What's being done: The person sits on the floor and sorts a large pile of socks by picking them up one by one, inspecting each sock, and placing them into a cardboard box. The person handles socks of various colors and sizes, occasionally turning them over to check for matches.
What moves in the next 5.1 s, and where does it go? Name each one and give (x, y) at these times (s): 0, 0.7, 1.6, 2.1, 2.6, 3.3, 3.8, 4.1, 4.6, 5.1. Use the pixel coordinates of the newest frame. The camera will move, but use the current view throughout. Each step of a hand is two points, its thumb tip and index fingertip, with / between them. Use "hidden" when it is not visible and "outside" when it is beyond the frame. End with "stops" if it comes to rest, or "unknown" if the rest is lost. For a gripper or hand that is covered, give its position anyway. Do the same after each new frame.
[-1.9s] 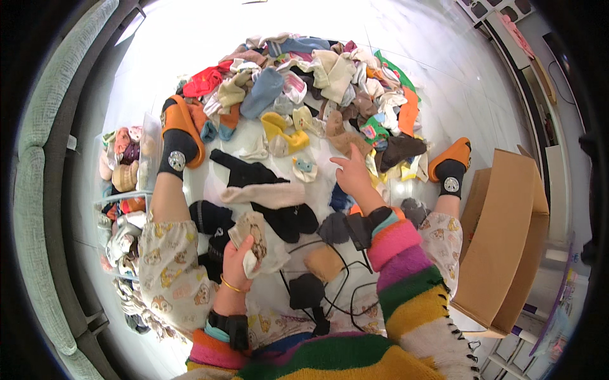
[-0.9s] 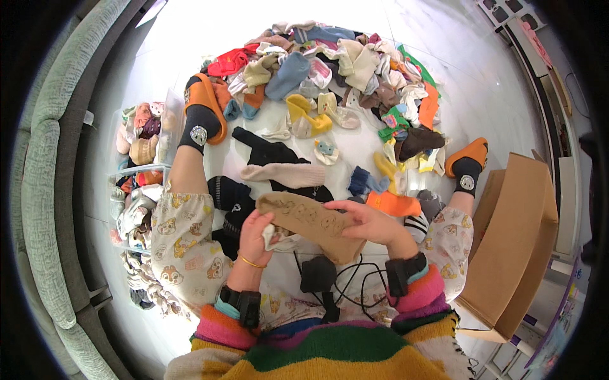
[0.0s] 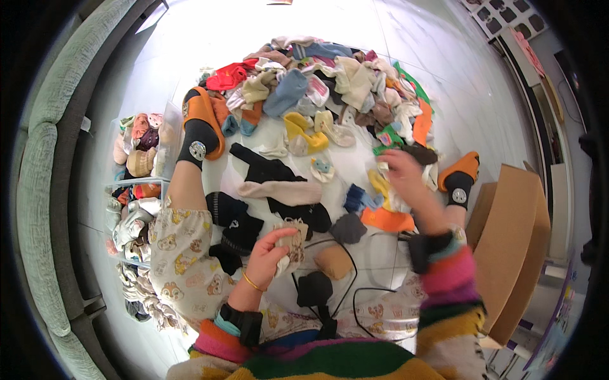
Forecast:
beige patterned sock with brown heel: (293, 239) (308, 247) (293, 225) (300, 246) (297, 229) (308, 195) (316, 169) stops
yellow sock: (304, 133) (382, 176) hidden hidden hidden hidden hidden hidden hidden hidden
red socks: (229, 76) (229, 76) (229, 76) (236, 83) (332, 114) (359, 204) (356, 222) (348, 248) (322, 276) (331, 296)
white sock: (283, 264) (291, 269) (284, 252) (289, 269) (294, 264) (296, 228) (286, 221) stops
left hand: (287, 249)/(295, 230) (291, 253)/(302, 242) (273, 235)/(269, 209) (271, 240)/(269, 223) (279, 248)/(291, 233) (323, 217)/(328, 205) (342, 254)/(348, 248) (323, 256)/(327, 250) (308, 250)/(320, 242) (325, 275)/(335, 262)
right hand: (386, 173)/(380, 157) (415, 190)/(406, 171) (330, 117)/(327, 98) (256, 88)/(254, 75) (365, 112)/(347, 112) (394, 209)/(383, 199) (371, 232)/(366, 220) (355, 261)/(357, 237) (333, 302)/(322, 291) (345, 274)/(339, 268)

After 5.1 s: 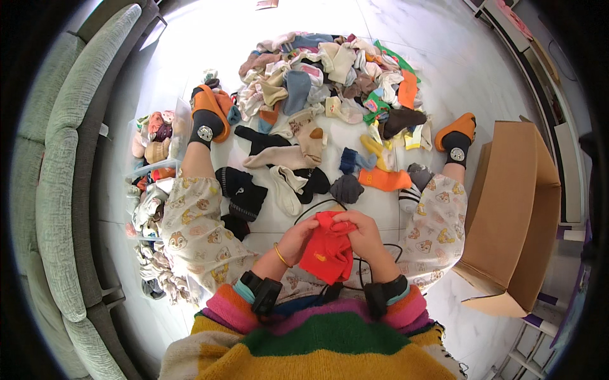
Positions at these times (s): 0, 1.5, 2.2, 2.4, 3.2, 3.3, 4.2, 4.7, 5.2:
red socks: (329, 247) (305, 224) (300, 244) (292, 254) (292, 257) (290, 253) (259, 242) stops
pale pink ribbed sock: (280, 157) (280, 157) (280, 157) (280, 157) (280, 157) (280, 157) (304, 125) (282, 160) (281, 169)
left hand: (320, 225)/(332, 214) (302, 242)/(306, 233) (295, 249)/(297, 244) (286, 259)/(288, 256) (286, 235)/(288, 232) (270, 229)/(271, 227) (278, 218)/(279, 213) (275, 163)/(279, 157) (285, 175)/(274, 159)
right hand: (342, 226)/(335, 220) (300, 238)/(318, 223) (298, 257)/(305, 243) (293, 268)/(298, 252) (305, 252)/(292, 245) (300, 243)/(292, 236) (322, 123)/(320, 126) (288, 149)/(287, 153) (289, 84)/(289, 84)

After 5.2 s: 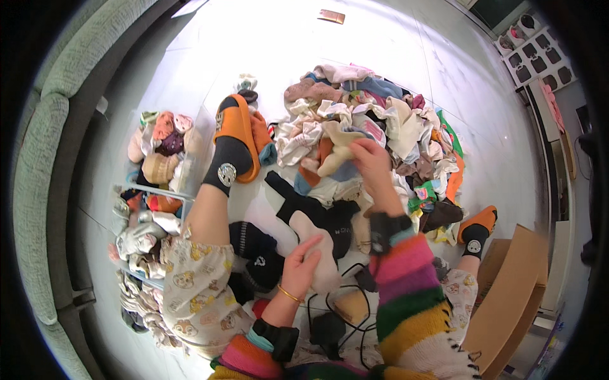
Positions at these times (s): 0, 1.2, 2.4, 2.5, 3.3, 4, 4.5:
pale pink ribbed sock: (316, 249) (291, 244) (327, 280) (328, 280) (335, 261) (331, 299) (326, 331)
khaki sock: (339, 147) (355, 293) (551, 309) (555, 312) hidden hidden hidden
cream long sock: (405, 128) (405, 128) (405, 128) (405, 128) (401, 127) (420, 264) (411, 293)
left hand: (320, 256)/(309, 231) (292, 258)/(293, 253) (318, 277)/(321, 265) (323, 278)/(326, 266) (335, 279)/(334, 260) (401, 298)/(397, 245) (357, 291)/(365, 287)
right hand: (352, 145)/(350, 143) (385, 310)/(379, 295) (550, 328)/(551, 322) (550, 330)/(552, 325) (390, 123)/(395, 120) (445, 253)/(428, 246) (466, 282)/(461, 267)

